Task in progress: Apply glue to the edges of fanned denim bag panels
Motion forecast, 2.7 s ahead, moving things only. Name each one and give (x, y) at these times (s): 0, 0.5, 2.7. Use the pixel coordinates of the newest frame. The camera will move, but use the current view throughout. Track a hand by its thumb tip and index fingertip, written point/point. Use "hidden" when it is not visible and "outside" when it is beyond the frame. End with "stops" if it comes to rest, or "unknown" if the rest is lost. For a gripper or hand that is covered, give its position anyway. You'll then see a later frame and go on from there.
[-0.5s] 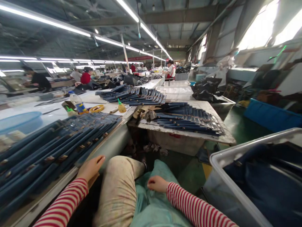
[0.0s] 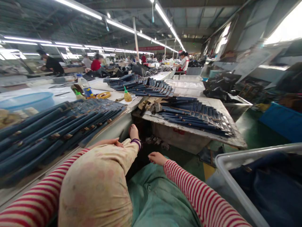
left hand: (141, 127)/(138, 125) (103, 164)/(99, 175) (112, 158)/(108, 175)
right hand: (148, 157)/(148, 158) (125, 133)/(128, 131) unknown

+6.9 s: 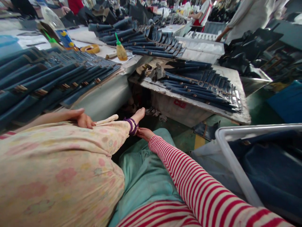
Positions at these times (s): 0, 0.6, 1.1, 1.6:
right hand: (138, 130)/(137, 129) (138, 134)/(136, 131) (145, 140)/(143, 140) (158, 137)/(155, 136)

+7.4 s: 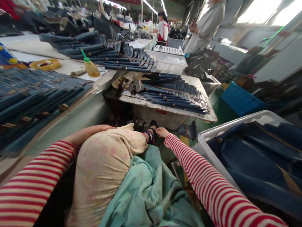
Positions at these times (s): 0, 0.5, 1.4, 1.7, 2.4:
right hand: (156, 131)/(155, 131) (147, 127)/(150, 127) (154, 134)/(154, 134) (155, 142)/(155, 139) (155, 144)/(154, 142)

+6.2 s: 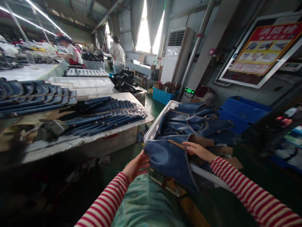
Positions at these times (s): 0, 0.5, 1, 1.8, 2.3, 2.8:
blue denim bag panel with tan trim: (170, 161) (170, 161) (196, 134) (184, 151) (174, 144) (185, 152)
left hand: (144, 151)/(148, 157) (155, 147)/(156, 148) (177, 143)/(177, 144) (162, 143)/(164, 145) (168, 148)/(169, 148) (155, 137)/(167, 149)
right hand: (186, 149)/(181, 145) (180, 140)/(179, 134) unknown

